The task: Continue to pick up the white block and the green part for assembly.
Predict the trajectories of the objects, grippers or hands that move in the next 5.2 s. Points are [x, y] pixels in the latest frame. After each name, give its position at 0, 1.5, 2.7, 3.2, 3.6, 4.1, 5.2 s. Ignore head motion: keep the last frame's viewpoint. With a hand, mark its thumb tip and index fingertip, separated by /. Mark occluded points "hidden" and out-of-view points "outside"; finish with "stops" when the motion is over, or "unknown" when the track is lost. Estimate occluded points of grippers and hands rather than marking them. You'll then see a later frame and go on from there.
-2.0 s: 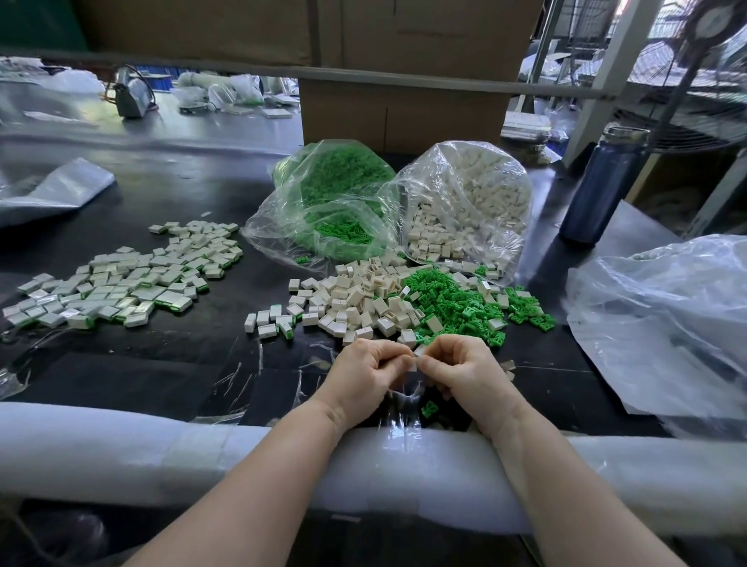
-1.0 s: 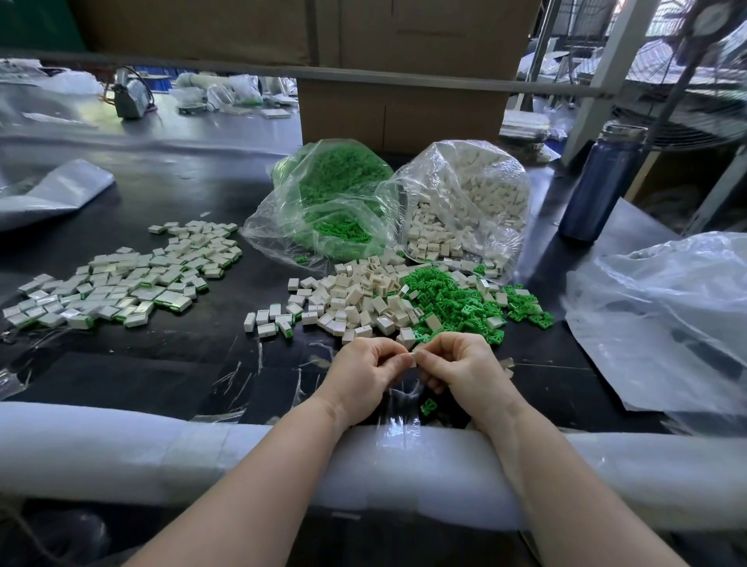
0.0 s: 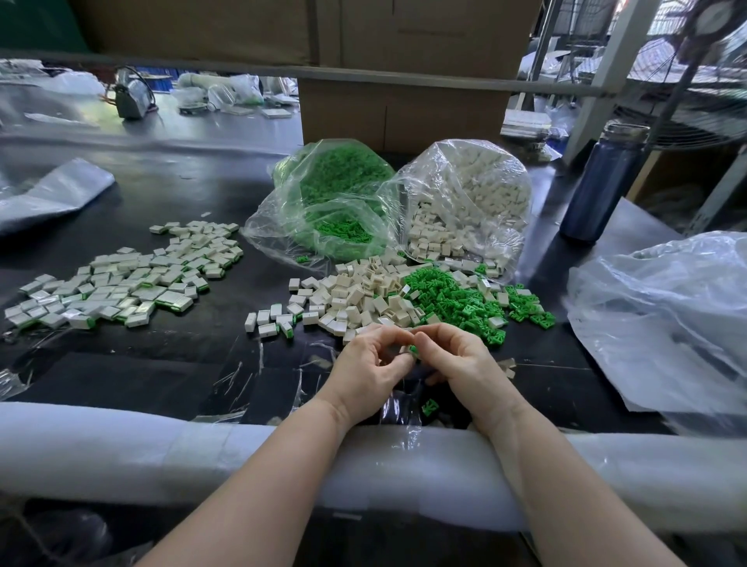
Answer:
white plastic block: [405, 350] hidden hidden hidden hidden hidden [358, 319]
small green plastic part: [412, 348] hidden hidden hidden hidden hidden [359, 321]
left hand: [413, 353]/[423, 344] [421, 366]/[425, 359] [416, 363]/[423, 356] [418, 366]/[424, 358] [419, 367]/[426, 360] [423, 353]/[431, 346] [357, 321]/[364, 307]
right hand: [411, 337]/[402, 336] [409, 350]/[395, 360] [407, 347]/[393, 358] [409, 351]/[396, 362] [408, 351]/[396, 363] [412, 335]/[393, 348] [436, 322]/[438, 339]

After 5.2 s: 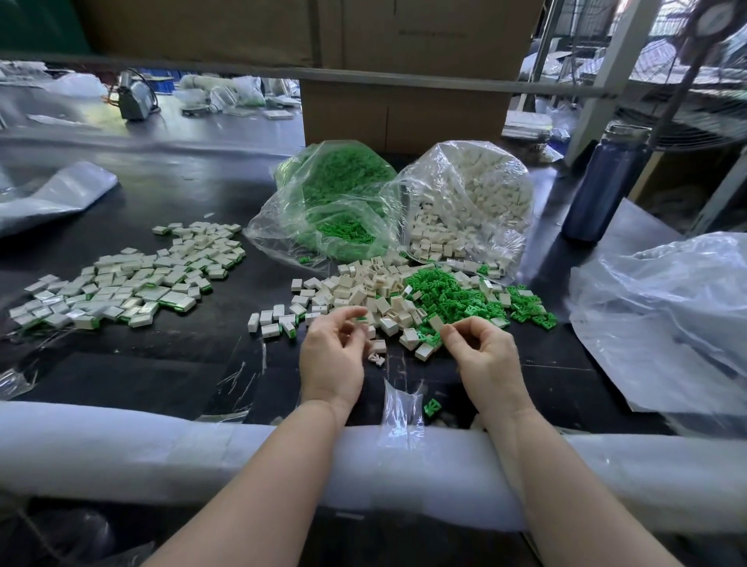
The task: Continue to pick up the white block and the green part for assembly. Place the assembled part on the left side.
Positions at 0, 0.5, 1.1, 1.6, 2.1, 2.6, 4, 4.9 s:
white plastic block: [361, 319] [328, 325] [290, 332] stops
small green plastic part: [362, 321] [330, 329] [293, 337] stops
white plastic block: [424, 351] [424, 351] [424, 351] [421, 359] [415, 364] [408, 348] [410, 348] [412, 354]
small green plastic part: hidden hidden hidden hidden [453, 342] [426, 341] [419, 346] [416, 352]
left hand: [359, 321]/[366, 308] [323, 327]/[298, 313] [374, 333]/[380, 311] [430, 363]/[433, 344] [424, 358]/[426, 344] [410, 354]/[416, 347] stops
right hand: [438, 323]/[440, 340] [480, 323]/[477, 333] [454, 344]/[453, 325] [449, 348]/[448, 339] [444, 343]/[446, 339] [424, 341]/[428, 336] [417, 348]/[418, 348] [416, 354]/[418, 350]

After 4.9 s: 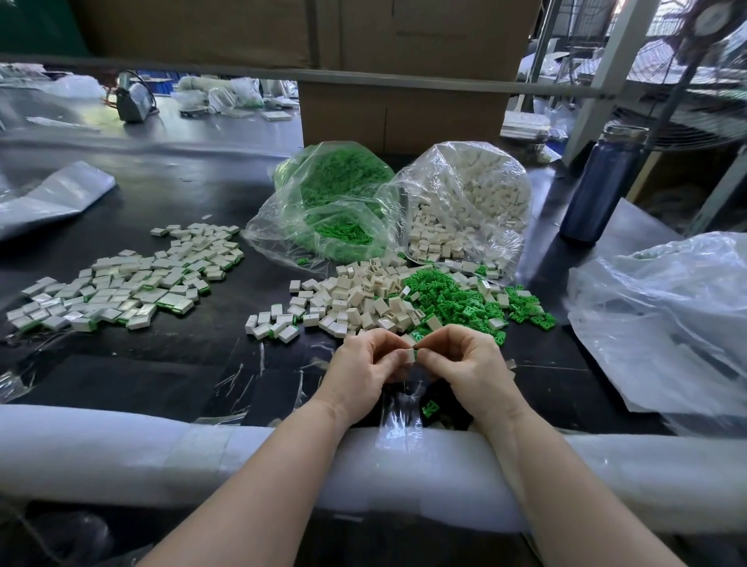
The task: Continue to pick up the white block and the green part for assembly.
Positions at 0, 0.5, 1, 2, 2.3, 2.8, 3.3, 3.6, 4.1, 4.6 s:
white plastic block: [410, 355] [408, 352] [407, 352] [413, 351] [411, 350] [410, 366] [411, 367] [411, 371] [410, 352] [410, 364]
small green plastic part: [414, 353] [414, 351] [414, 349] [418, 348] [417, 346] [414, 363] [415, 365] [415, 370] [413, 350] [414, 363]
left hand: [409, 352]/[416, 351] [405, 348]/[413, 347] [403, 347]/[408, 346] [412, 351]/[413, 348] [409, 348]/[415, 348] [411, 361]/[413, 366] [412, 360]/[413, 367] [413, 365]/[413, 370] [409, 348]/[412, 347] [412, 361]/[415, 365]
right hand: [414, 355]/[416, 351] [413, 350]/[415, 351] [411, 348]/[415, 358] [416, 349]/[416, 346] [415, 347]/[416, 352] [412, 363]/[415, 371] [412, 363]/[415, 371] [413, 370]/[416, 376] [412, 349]/[415, 358] [412, 358]/[415, 368]

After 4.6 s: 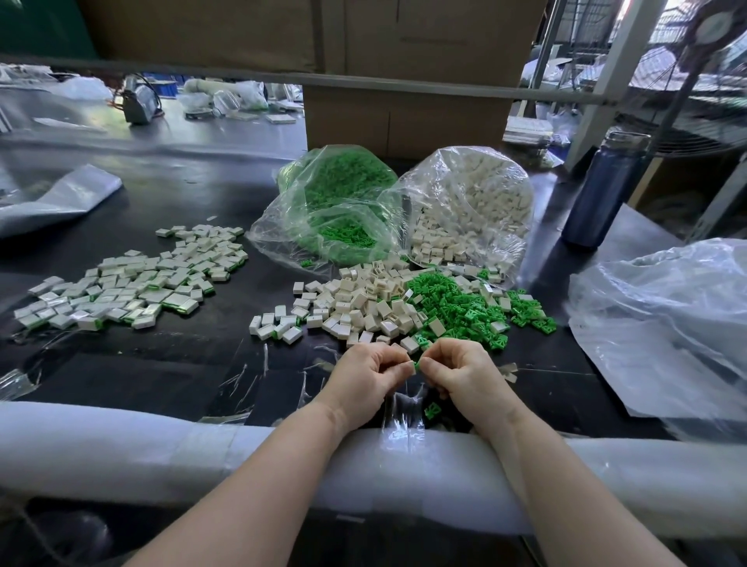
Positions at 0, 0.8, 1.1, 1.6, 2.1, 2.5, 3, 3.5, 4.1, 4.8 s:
white plastic block: [412, 366] [410, 360] [412, 354] [412, 367] [416, 355] [413, 351] [411, 357] [414, 360] [413, 360] [413, 347]
small green plastic part: [417, 365] [419, 350] [418, 351] [416, 364] [417, 356] [418, 349] [417, 354] [417, 357] hidden hidden
left hand: [414, 363]/[417, 367] [422, 369]/[418, 351] [411, 349]/[417, 350] [411, 362]/[415, 370] [419, 359]/[420, 350] [412, 351]/[415, 350] [407, 350]/[413, 358] [412, 352]/[414, 361] [411, 351]/[413, 356] [412, 338]/[414, 344]
right hand: [415, 360]/[417, 370] [419, 353]/[419, 351] [416, 352]/[417, 354] [414, 363]/[415, 372] [420, 353]/[412, 350] [417, 349]/[414, 352] [415, 352]/[418, 363] [415, 353]/[417, 364] [416, 353]/[418, 363] [416, 337]/[418, 346]

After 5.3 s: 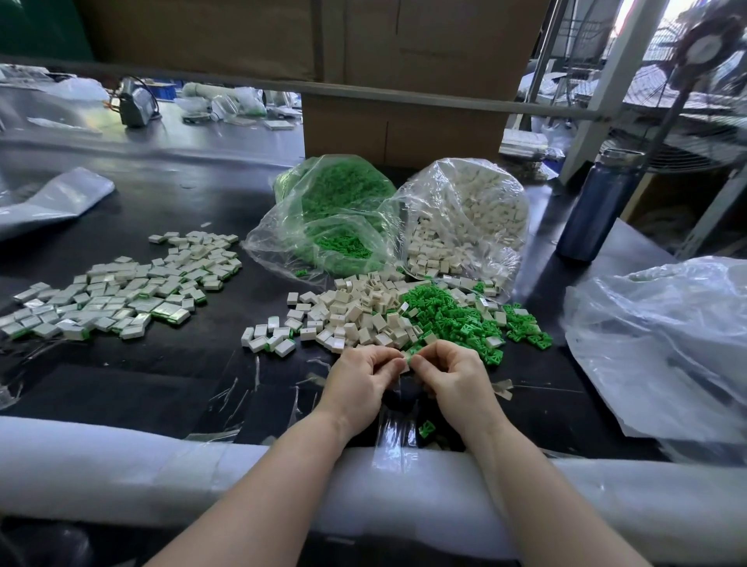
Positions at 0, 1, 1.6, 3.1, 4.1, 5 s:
left hand: [402, 358]/[407, 356] [407, 361]/[410, 354] [406, 367]/[411, 363] [418, 372]/[423, 365] [418, 385]/[423, 374] [420, 385]/[425, 376]
right hand: [407, 357]/[410, 369] [410, 360]/[410, 360] [408, 366]/[411, 374] [404, 359]/[391, 374] stops

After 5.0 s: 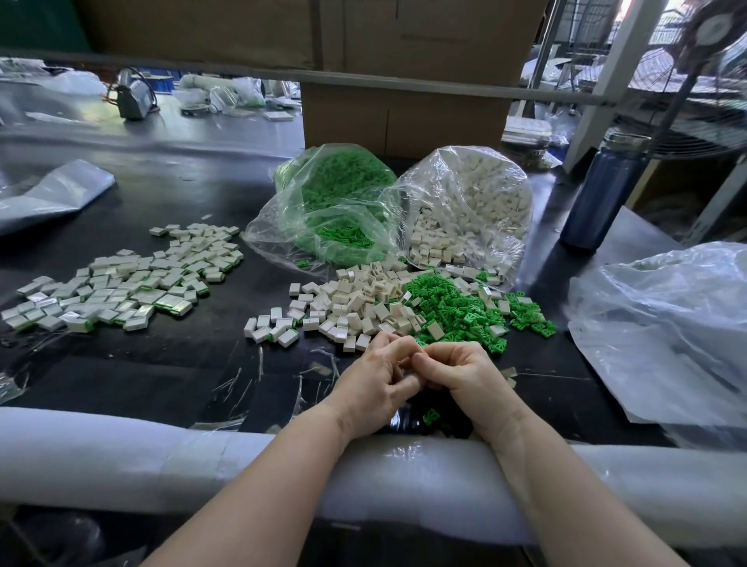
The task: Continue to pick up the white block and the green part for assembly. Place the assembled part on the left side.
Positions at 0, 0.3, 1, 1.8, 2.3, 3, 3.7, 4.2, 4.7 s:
white plastic block: hidden hidden hidden hidden [399, 353] [410, 357] [314, 319] [297, 327] [280, 335]
small green plastic part: hidden hidden hidden hidden [416, 350] [364, 331] [319, 313] [294, 325] [269, 336]
left hand: [423, 373]/[428, 364] [423, 371]/[427, 363] [422, 375]/[431, 367] [423, 375]/[430, 367] [417, 354]/[424, 348] [413, 360]/[420, 353] [319, 319]/[320, 299] [317, 333]/[289, 317] [370, 336]/[369, 324]
right hand: [409, 360]/[396, 366] [410, 357]/[396, 366] [407, 360]/[399, 368] [408, 360]/[398, 370] [419, 334]/[401, 347] [408, 355]/[414, 358] [433, 336]/[436, 350] [444, 337]/[446, 346] [430, 348]/[428, 337]

